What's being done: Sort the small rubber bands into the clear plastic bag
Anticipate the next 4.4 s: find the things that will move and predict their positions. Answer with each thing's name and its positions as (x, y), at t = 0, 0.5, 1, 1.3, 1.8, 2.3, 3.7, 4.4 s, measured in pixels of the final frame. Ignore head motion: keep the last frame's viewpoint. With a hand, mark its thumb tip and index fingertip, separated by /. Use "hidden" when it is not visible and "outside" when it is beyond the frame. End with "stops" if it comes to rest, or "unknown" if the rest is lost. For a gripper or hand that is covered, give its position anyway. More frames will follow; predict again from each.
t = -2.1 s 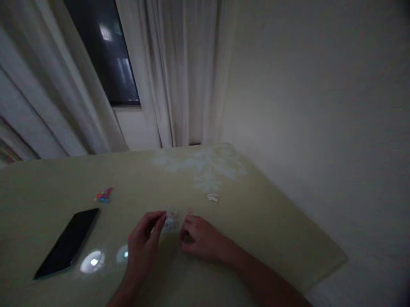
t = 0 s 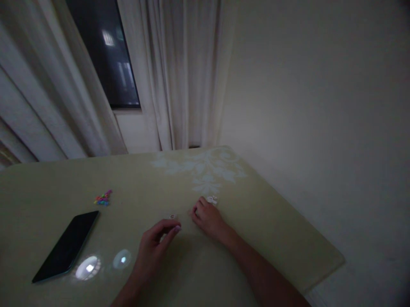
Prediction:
bunch of small white pieces: (212, 200) (212, 200) (212, 200) (212, 200) (212, 200) (212, 200) (185, 219) (189, 222)
bunch of small pastel rubber bands: (172, 218) (172, 218) (172, 218) (172, 218) (172, 218) (172, 218) (183, 233) (186, 231)
left hand: (178, 228)/(179, 227) (183, 230)/(184, 229) (179, 229)/(181, 226) (174, 224)/(176, 224) (159, 210)/(162, 213) (159, 213)/(163, 217) (179, 236)/(181, 213) (185, 237)/(188, 221)
right hand: (192, 213)/(193, 214) (192, 211)/(192, 211) (180, 229)/(183, 231) (180, 220)/(181, 225) (204, 194)/(201, 199) (215, 189)/(214, 187) (186, 236)/(176, 225) (186, 243)/(177, 233)

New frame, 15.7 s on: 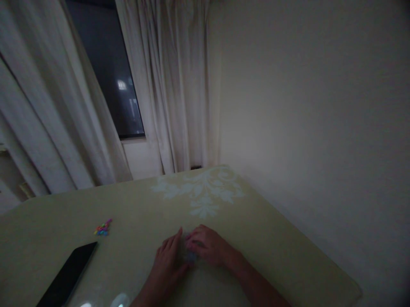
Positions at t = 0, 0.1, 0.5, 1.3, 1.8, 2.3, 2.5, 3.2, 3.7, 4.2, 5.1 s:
bunch of small white pieces: hidden (191, 245) (191, 251) (189, 251) (189, 246) (218, 214) stops
bunch of small pastel rubber bands: (190, 252) (188, 254) (190, 259) (187, 262) (185, 257) (176, 240) (178, 238) (184, 248) (180, 248) (178, 251) (192, 250)
clear plastic bag with white label: hidden hidden hidden hidden hidden hidden hidden hidden (164, 232) (159, 244) (161, 242)
left hand: (186, 261)/(184, 231) (186, 260)/(185, 233) (181, 269)/(183, 239) (180, 271)/(183, 245) (179, 267)/(180, 239) (173, 250)/(170, 230) (171, 248)/(174, 231) (163, 250)/(181, 233) (160, 241)/(161, 221) (155, 250)/(151, 233) (173, 262)/(184, 259)
right hand: (187, 247)/(184, 247) (185, 260)/(183, 235) (189, 278)/(180, 243) (192, 277)/(185, 244) (192, 273)/(185, 239) (216, 223)/(217, 209) (194, 242)/(197, 221) (181, 261)/(184, 243) (177, 262)/(179, 242) (177, 264)/(173, 255) (189, 262)/(190, 248)

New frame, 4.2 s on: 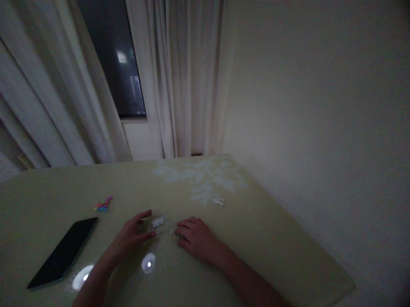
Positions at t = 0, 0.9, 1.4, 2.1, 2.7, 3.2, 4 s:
bunch of small pastel rubber bands: (177, 232) (190, 232) (190, 233) (184, 232) (185, 227) (187, 233) (184, 230)
left hand: (154, 229)/(151, 212) (171, 241)/(182, 239) (180, 246)/(184, 232) (182, 235)/(187, 232) (181, 233)/(183, 225) (184, 242)/(185, 228) (182, 233)/(187, 231)
right hand: (176, 243)/(172, 235) (187, 242)/(188, 230) (187, 247)/(191, 235) (186, 232)/(183, 232) (189, 224)/(182, 220) (187, 246)/(185, 221) (187, 230)/(182, 230)

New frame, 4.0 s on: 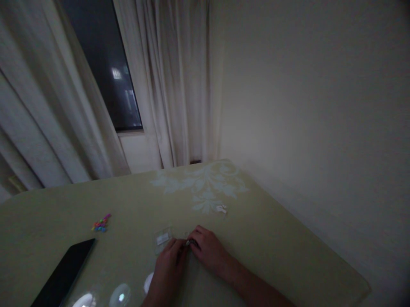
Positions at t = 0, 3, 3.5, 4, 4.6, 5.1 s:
right hand: (192, 243)/(186, 244) (188, 241)/(186, 237) (194, 242)/(191, 236) (191, 245)/(188, 245) (191, 249)/(189, 236) (191, 237)/(186, 237)

